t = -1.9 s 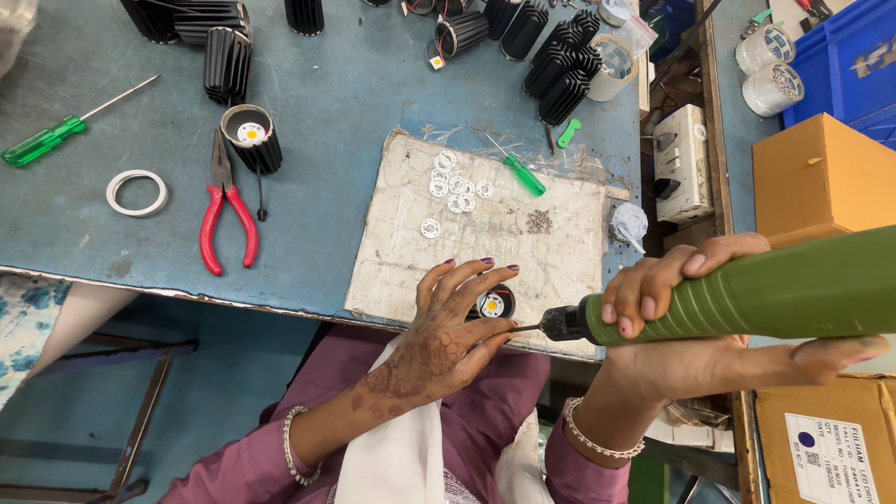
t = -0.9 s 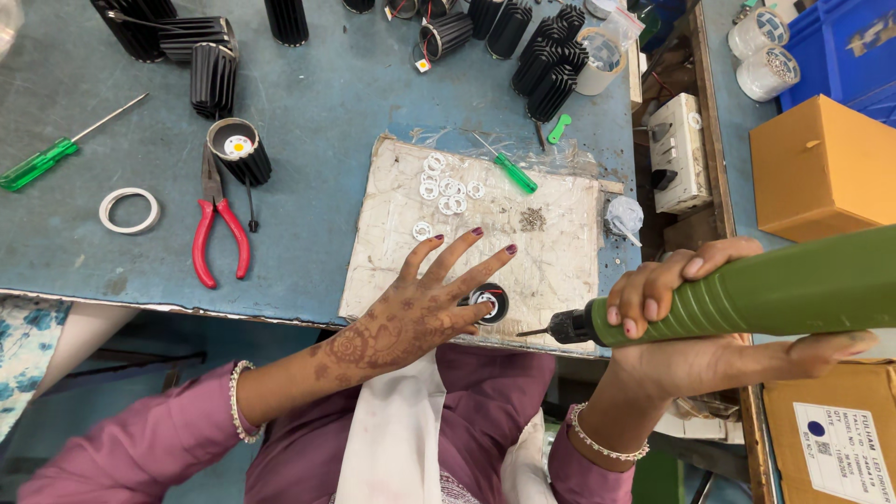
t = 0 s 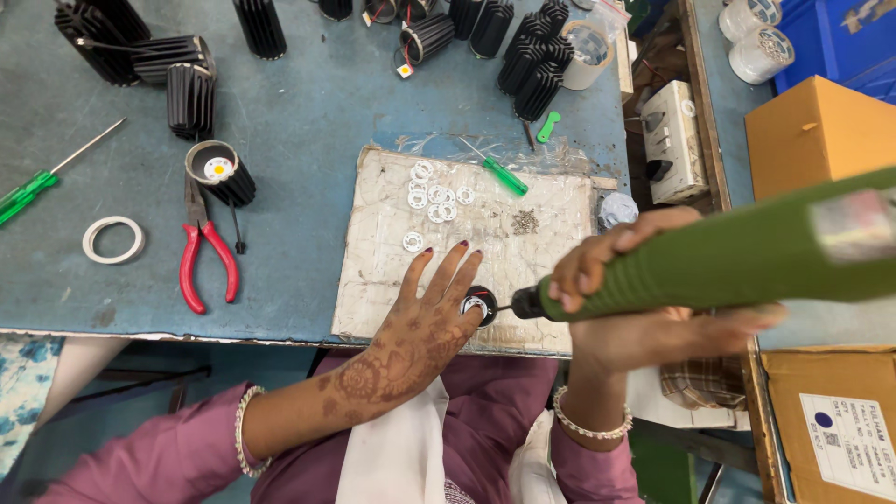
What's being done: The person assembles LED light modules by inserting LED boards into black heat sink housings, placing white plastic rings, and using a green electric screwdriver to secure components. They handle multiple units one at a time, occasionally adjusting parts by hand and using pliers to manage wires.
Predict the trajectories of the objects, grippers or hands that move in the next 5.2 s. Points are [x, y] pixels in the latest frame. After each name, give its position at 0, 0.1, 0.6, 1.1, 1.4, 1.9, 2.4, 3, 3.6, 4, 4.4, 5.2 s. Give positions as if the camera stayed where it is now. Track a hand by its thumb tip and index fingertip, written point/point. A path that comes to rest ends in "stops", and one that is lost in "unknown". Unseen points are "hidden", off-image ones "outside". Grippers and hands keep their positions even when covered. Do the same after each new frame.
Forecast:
green electric screwdriver: [714, 260] [679, 247] [631, 233] [620, 231] [615, 229] [611, 226] [606, 224] [605, 212] [630, 215] [635, 219] [634, 228] [697, 231]
left hand: [457, 325]/[459, 314] [456, 326]/[460, 312] [459, 325]/[465, 301] [459, 322]/[463, 302] [453, 322]/[460, 301] [448, 327]/[459, 295] [449, 330]/[457, 300] [450, 330]/[458, 301] [467, 333]/[465, 288] [477, 346]/[471, 269] [490, 337]/[484, 285] [495, 332]/[493, 287]
right hand: [773, 337]/[631, 248] [725, 319]/[605, 239] [683, 295]/[563, 232] [654, 293]/[549, 229] [652, 294]/[545, 224] [646, 293]/[544, 224] [637, 291]/[539, 225] [644, 276]/[538, 218] [675, 273]/[555, 220] [680, 285]/[556, 230] [674, 295]/[557, 231] [737, 299]/[598, 245]

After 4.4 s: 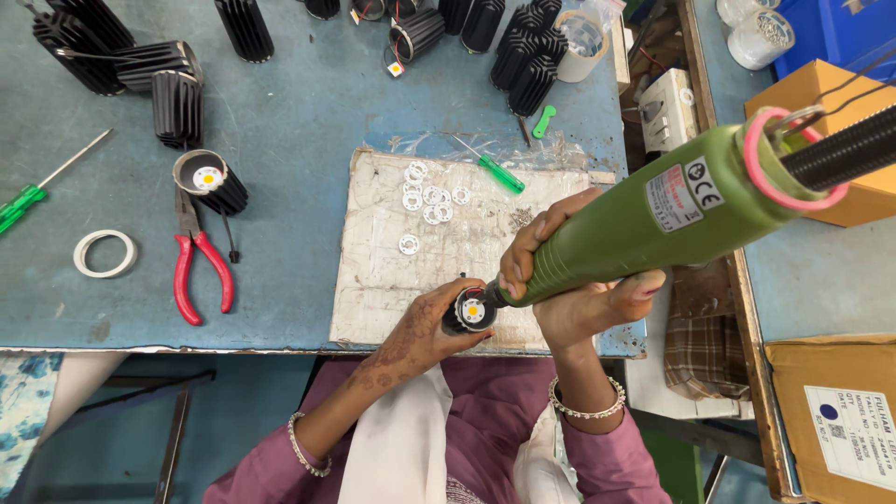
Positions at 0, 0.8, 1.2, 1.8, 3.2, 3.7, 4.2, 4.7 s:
green electric screwdriver: [633, 225] [697, 227] [660, 242] [630, 235] [616, 222] [653, 208] [655, 210] [662, 214]
right hand: [675, 294]/[555, 229] [740, 296]/[597, 242] [710, 310]/[580, 242] [680, 303]/[555, 244] [674, 273]/[552, 227] [705, 266]/[580, 219] [711, 267]/[580, 224] [716, 267]/[581, 230]

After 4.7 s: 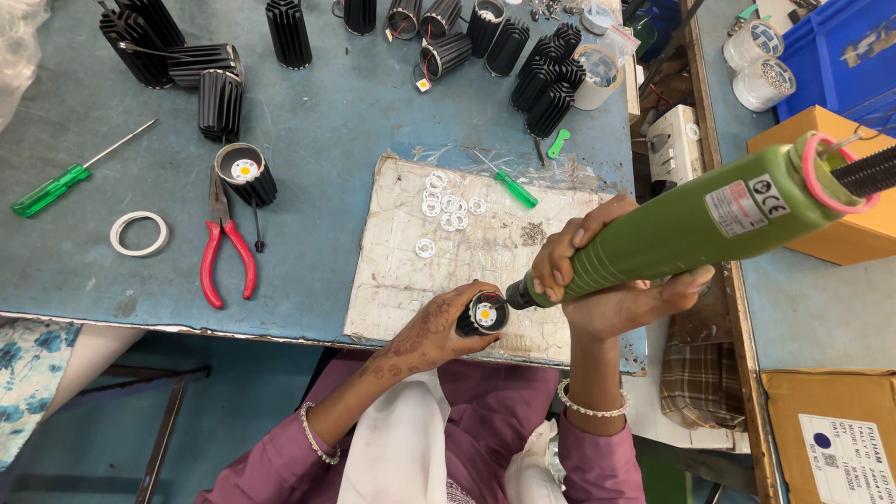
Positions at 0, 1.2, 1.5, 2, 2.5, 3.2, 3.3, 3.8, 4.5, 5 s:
green electric screwdriver: [668, 235] [671, 226] [768, 240] [802, 283] [798, 299] [725, 285] [729, 287] [737, 308] [722, 282] [874, 190]
black heat sink housing with LED board: [483, 315] [486, 315] [484, 321] [485, 350] [502, 331] [509, 328] [510, 329] [510, 330] [508, 316] [492, 318]
left hand: [498, 341]/[498, 297] [498, 339]/[500, 293] [496, 344]/[502, 304] [515, 378]/[499, 319] [513, 346]/[510, 306] [518, 348]/[509, 307] [520, 348]/[509, 308] [523, 352]/[510, 310] [518, 337]/[509, 299] [515, 338]/[508, 291]
right hand: [718, 287]/[590, 247] [581, 225]/[598, 227] [682, 229]/[687, 233] [708, 277]/[707, 277] [892, 386]/[707, 304] [795, 366]/[642, 290] [786, 371]/[644, 288] [819, 381]/[652, 298] [790, 335]/[637, 279] [861, 290]/[876, 230]

